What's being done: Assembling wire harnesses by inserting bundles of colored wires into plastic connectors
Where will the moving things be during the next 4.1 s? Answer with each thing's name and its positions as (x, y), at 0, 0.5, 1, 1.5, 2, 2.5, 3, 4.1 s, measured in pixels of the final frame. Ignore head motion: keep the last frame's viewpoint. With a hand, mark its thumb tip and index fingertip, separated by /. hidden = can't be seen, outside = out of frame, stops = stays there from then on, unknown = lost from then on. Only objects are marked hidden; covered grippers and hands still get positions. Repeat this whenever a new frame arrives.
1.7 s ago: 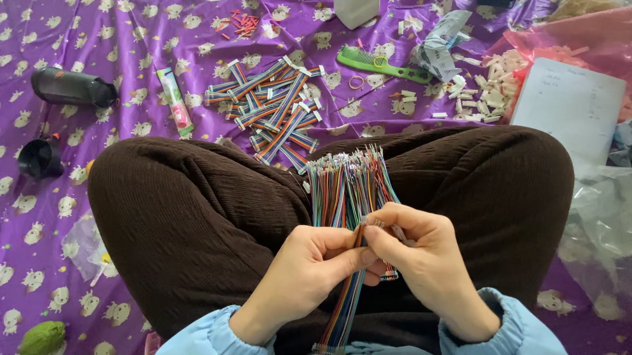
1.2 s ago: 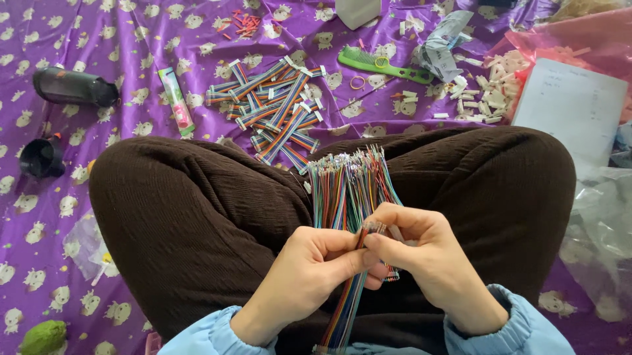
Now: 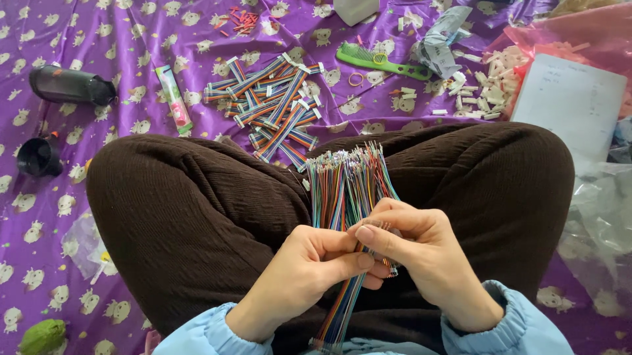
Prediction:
multicolored wire ribbon: (349, 290) (343, 286) (345, 287) (339, 288) (334, 284) (333, 288) (336, 288) (302, 283)
left hand: (369, 262)/(383, 258) (369, 252)/(382, 251) (368, 254)/(383, 256) (374, 242)/(387, 251) (367, 245)/(379, 250) (366, 247)/(380, 251) (366, 245)/(381, 251) (344, 251)/(353, 262)
right hand: (365, 233)/(354, 238) (383, 216)/(354, 232) (389, 213)/(365, 240) (384, 215)/(356, 229) (394, 215)/(395, 245) (392, 217)/(401, 248) (386, 214)/(351, 225) (381, 237)/(358, 210)

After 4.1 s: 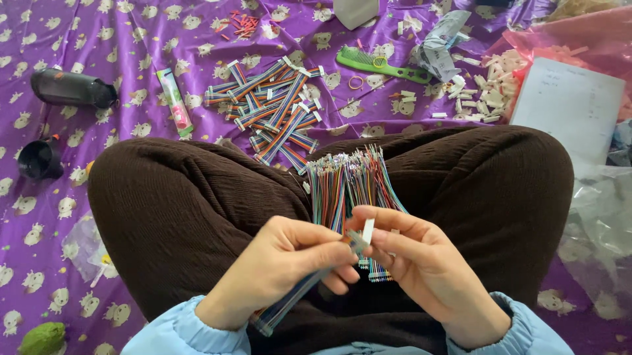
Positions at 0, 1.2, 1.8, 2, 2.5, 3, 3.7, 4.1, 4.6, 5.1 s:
multicolored wire ribbon: (304, 284) (307, 293) (304, 292) (303, 291) (299, 294) stops
small white plastic connector: (368, 232) (373, 257) (373, 257) (372, 256) (370, 261) (367, 263) (369, 260) (368, 261) (365, 260) (359, 261)
small white plastic connector: hidden (404, 245) (404, 246) (402, 247) (399, 251) (394, 251) (399, 250) (398, 252) (399, 254) (395, 259)
left hand: (346, 252)/(356, 263) (356, 274)/(357, 287) (354, 274)/(355, 288) (353, 271)/(353, 286) (351, 279)/(347, 293) (350, 277)/(348, 292) stops
right hand: (383, 238)/(360, 211) (385, 256)/(369, 248) (386, 258)/(369, 249) (382, 259)/(367, 248) (380, 264)/(362, 252) (378, 262)/(361, 254) (378, 261)/(361, 251) (376, 261)/(359, 253) (371, 262)/(355, 255) (364, 266)/(353, 261)

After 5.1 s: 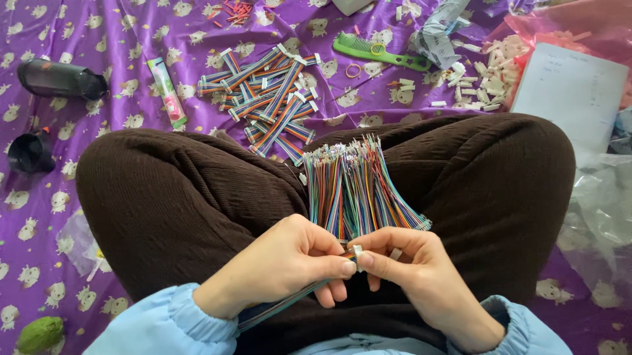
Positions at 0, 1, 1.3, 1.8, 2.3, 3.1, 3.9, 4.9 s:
multicolored wire ribbon: (299, 293) (299, 292) (312, 272) (309, 287) (311, 283) (340, 269) (325, 257) (271, 122)
small white plastic connector: (358, 256) (363, 257) (364, 254) (360, 259) (368, 261) (369, 257) (365, 249) (298, 93)
left hand: (346, 273)/(348, 284) (341, 259)/(346, 278) (343, 261)/(337, 278) (353, 264)/(350, 282) (339, 256)/(332, 268) (349, 251)/(344, 261) (344, 262)/(334, 271) (285, 166)/(287, 120)
right hand: (364, 262)/(353, 256) (368, 259)/(357, 253) (368, 256)/(359, 250) (363, 262)/(358, 259) (370, 262)/(360, 259) (370, 255)/(362, 253) (370, 250)/(358, 243) (378, 307)/(380, 275)

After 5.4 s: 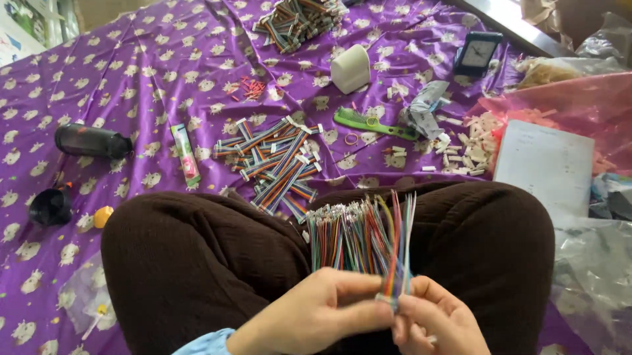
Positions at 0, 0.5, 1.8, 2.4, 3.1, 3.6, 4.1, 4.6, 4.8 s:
multicolored wire ribbon: (397, 251) (375, 248) (346, 251) (336, 270) (354, 309) (352, 314) (353, 305) (351, 310) (369, 279)
left hand: (386, 317)/(411, 311) (383, 281)/(407, 285) (347, 244)/(362, 237) (333, 220)/(350, 216) (381, 284)/(388, 289) (376, 287)/(386, 287) (378, 278)/(390, 273) (377, 276)/(386, 282) (374, 276)/(385, 275)
right hand: (408, 302)/(404, 302) (391, 297)/(386, 304) (368, 309)/(369, 321) (353, 335)/(342, 343) (388, 257)/(373, 271) (388, 257)/(369, 273) (392, 247)/(374, 260) (384, 253)/(370, 267) (386, 250)/(367, 259)

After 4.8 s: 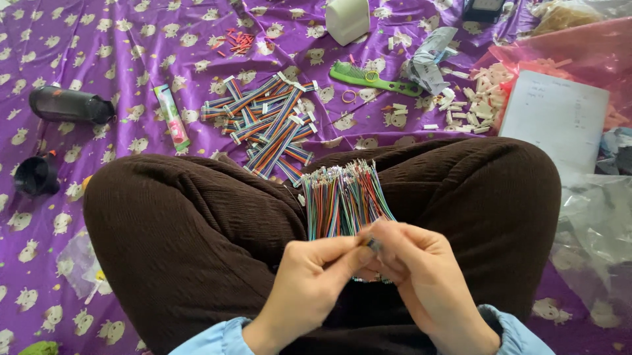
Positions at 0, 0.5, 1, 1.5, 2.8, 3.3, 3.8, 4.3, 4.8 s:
multicolored wire ribbon: (363, 258) (310, 292) (305, 293) (305, 294) (302, 291) (303, 294) (328, 281) (325, 265) (306, 264)
small white plastic connector: hidden (377, 244) (376, 273) (376, 275) (368, 275) (369, 271) (363, 268) (368, 264) (366, 261)
left hand: (369, 256)/(381, 255) (349, 270)/(358, 277) (351, 288)/(351, 298) (353, 289)/(350, 300) (347, 287)/(345, 296) (351, 283)/(348, 295) (343, 276)/(344, 292) (349, 275)/(351, 286) (348, 268)/(342, 285)
right hand: (383, 228)/(362, 237) (381, 252)/(363, 224) (384, 274)/(362, 265) (381, 275)/(358, 267) (376, 279)/(358, 267) (377, 275)/(359, 265) (368, 275)/(358, 267) (374, 270)/(363, 260) (372, 266)/(360, 255)

